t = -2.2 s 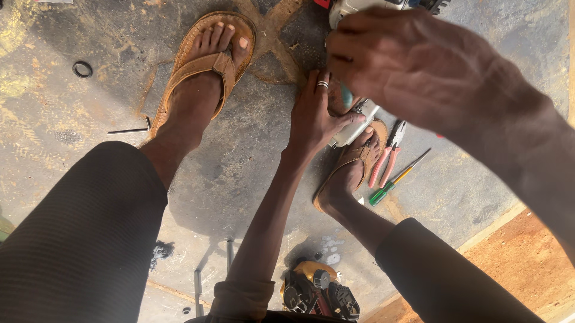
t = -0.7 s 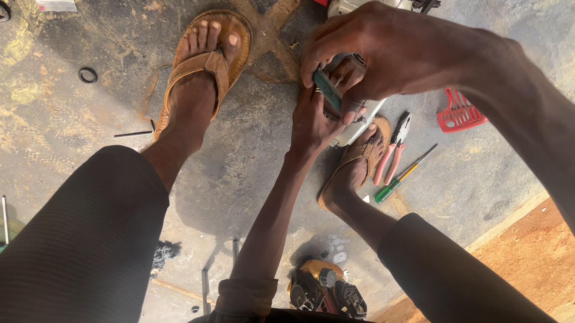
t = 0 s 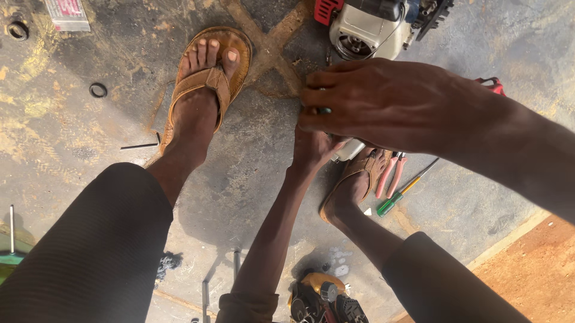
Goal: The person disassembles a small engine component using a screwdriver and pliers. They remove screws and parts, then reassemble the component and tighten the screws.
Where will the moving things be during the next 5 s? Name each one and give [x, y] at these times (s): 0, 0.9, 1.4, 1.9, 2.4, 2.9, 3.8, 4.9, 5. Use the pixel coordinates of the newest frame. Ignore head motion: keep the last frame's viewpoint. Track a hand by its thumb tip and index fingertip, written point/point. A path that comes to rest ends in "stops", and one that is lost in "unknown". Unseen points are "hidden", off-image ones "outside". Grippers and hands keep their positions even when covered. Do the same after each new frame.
teal T-handle wrench: [323, 110] [329, 117] [332, 120] [333, 123] [333, 121] [312, 152] [377, 78] [364, 92] [362, 103]
small engine block with rusty muffler: [349, 144] [338, 144] [346, 144] [352, 138] [350, 138] [364, 94] [358, 112] stops
left hand: [353, 131]/[319, 93] [355, 124]/[336, 96] [362, 135]/[333, 93] [365, 134]/[335, 90] [364, 131]/[343, 94] [359, 129]/[343, 101] [368, 126]/[333, 86] stops
right hand: [361, 112]/[295, 105] [334, 132]/[324, 111] [338, 128]/[330, 107] [360, 114]/[333, 103] [352, 114]/[333, 103] [323, 123]/[296, 116] [379, 91]/[383, 82] [373, 106]/[363, 91] [378, 111]/[354, 94]

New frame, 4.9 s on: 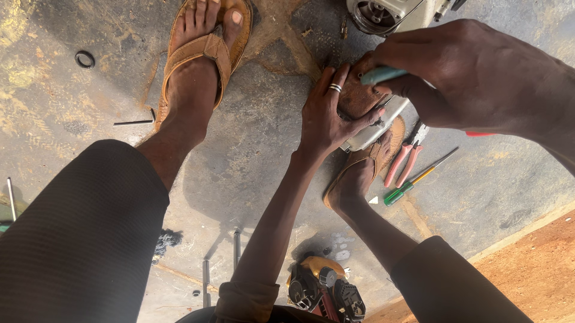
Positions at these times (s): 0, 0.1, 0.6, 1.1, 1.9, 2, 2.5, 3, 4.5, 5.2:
teal T-handle wrench: [382, 76] [378, 90] [365, 126] [368, 143] [382, 104] [388, 101] [345, 121] [371, 113] [353, 124] [436, 103]
small engine block with rusty muffler: [368, 100] [369, 101] [364, 93] [360, 96] [365, 89] [368, 90] [371, 89] [373, 84] [363, 102] [368, 100]
left hand: [382, 117]/[345, 65] [382, 117]/[345, 65] [373, 116]/[342, 63] [371, 112]/[344, 72] [377, 119]/[346, 59] [378, 126]/[347, 60] [364, 112]/[340, 66] [375, 114]/[345, 70] [348, 101]/[341, 80] [317, 84]/[316, 82]
right hand: [391, 95]/[381, 75] [397, 101]/[369, 78] [368, 149]/[350, 109] [377, 151]/[370, 142] [372, 113]/[364, 102] [376, 113]/[365, 103] [345, 116]/[352, 107] [353, 114]/[360, 103] [366, 114]/[354, 109] [447, 114]/[450, 108]

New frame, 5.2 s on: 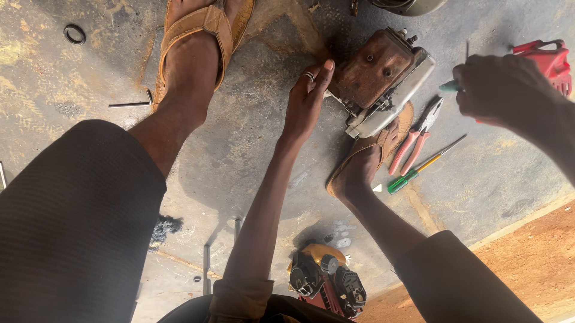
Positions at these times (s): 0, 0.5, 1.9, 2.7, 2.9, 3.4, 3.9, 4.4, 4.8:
teal T-handle wrench: [452, 85] [427, 98] stops
small engine block with rusty muffler: [381, 81] [376, 82] [378, 87] [377, 92] [377, 93] [363, 88] [359, 91] [358, 98] [351, 92]
left hand: [327, 62]/[324, 61] [325, 80]/[329, 81] [358, 107]/[354, 99] [350, 126]/[344, 113] [349, 124]/[344, 117] [349, 125]/[341, 116] [338, 121]/[337, 112] [340, 121]/[337, 115] [341, 129]/[336, 124]
right hand: [463, 98]/[466, 91] [418, 42]/[412, 42] [420, 59]/[407, 55] [406, 171]/[398, 143] [395, 170]/[388, 150] [373, 99]/[371, 89] [316, 36]/[321, 24] [302, 32]/[298, 25] [329, 99]/[339, 89]

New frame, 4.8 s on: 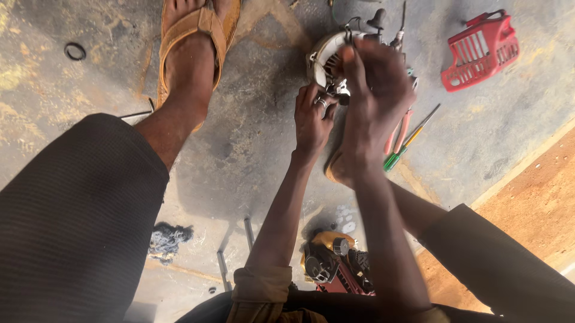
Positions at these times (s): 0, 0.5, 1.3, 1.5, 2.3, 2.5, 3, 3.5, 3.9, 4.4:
teal T-handle wrench: [404, 73] [404, 73] [404, 73] [404, 73] [404, 73] [404, 73] [404, 73] [404, 73] [409, 43] [483, 110]
small engine block with rusty muffler: [346, 65] [354, 69] [357, 70] [357, 71] [357, 71] [357, 71] [358, 71] [355, 71] [350, 69] [346, 72]
left hand: [341, 100]/[337, 96] [336, 103]/[340, 91] [339, 101]/[341, 90] [338, 100]/[341, 90] [342, 97]/[344, 83] [342, 102]/[344, 86] [347, 97]/[346, 85] [346, 101]/[343, 91] [339, 103]/[339, 91] [334, 106]/[336, 94]
right hand: [342, 54]/[348, 47] [345, 108]/[347, 103] [346, 95]/[345, 97] [346, 97]/[343, 97] [347, 92]/[345, 102] [346, 91]/[346, 103] [346, 96]/[346, 114] [402, 71]/[411, 74] [398, 63]/[401, 48] [454, 115]/[450, 98]

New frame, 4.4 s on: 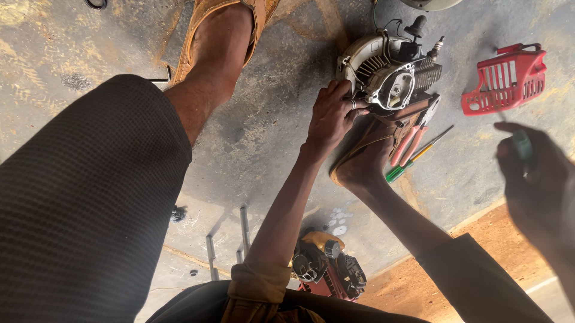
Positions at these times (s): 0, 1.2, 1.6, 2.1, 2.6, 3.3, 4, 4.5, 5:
teal T-handle wrench: [520, 144] [395, 132] [390, 129] [386, 133] [405, 134] [404, 132] [409, 134] [410, 138] [425, 131]
small engine block with rusty muffler: [391, 79] [379, 76] [375, 76] [377, 76] [378, 76] [378, 77] [380, 76] [382, 76] [385, 78]
left hand: [369, 111]/[375, 100] [362, 108]/[365, 96] [357, 108]/[361, 96] [359, 108]/[362, 96] [363, 110]/[364, 97] [361, 113]/[358, 96] [363, 118]/[358, 99] [367, 112]/[359, 98] [368, 114]/[361, 100]
right hand: [501, 146]/[500, 127] [394, 136]/[391, 121] [391, 133]/[387, 117] [392, 139]/[391, 125] [401, 142]/[405, 113] [400, 152]/[401, 120] [399, 149]/[409, 136] [408, 145]/[406, 122] [411, 138]/[418, 120]

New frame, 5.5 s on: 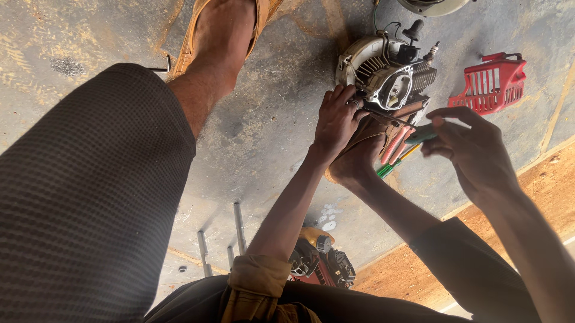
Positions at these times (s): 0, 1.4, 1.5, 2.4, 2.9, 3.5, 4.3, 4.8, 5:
teal T-handle wrench: [420, 134] [434, 146] [449, 146] [450, 161] [453, 156] [464, 158] [462, 163] [446, 169] [455, 170]
small engine block with rusty muffler: [388, 78] [408, 86] [419, 88] [453, 146] [456, 145] [454, 144] [448, 133] [444, 128] [455, 138]
left hand: [372, 113]/[365, 98] [394, 116]/[387, 104] [404, 120]/[396, 109] [438, 182]/[431, 165] [442, 181]/[433, 166] [440, 181]/[429, 166] [429, 170]/[421, 156] [423, 163]/[421, 150] [440, 173]/[434, 158]
right hand: [434, 120]/[427, 113] [444, 132]/[439, 118] [438, 164]/[433, 135] [450, 161]/[448, 159] [454, 158]/[451, 151] [469, 158]/[459, 147] [452, 161]/[460, 149] [455, 165]/[462, 154] [479, 157]/[469, 143]

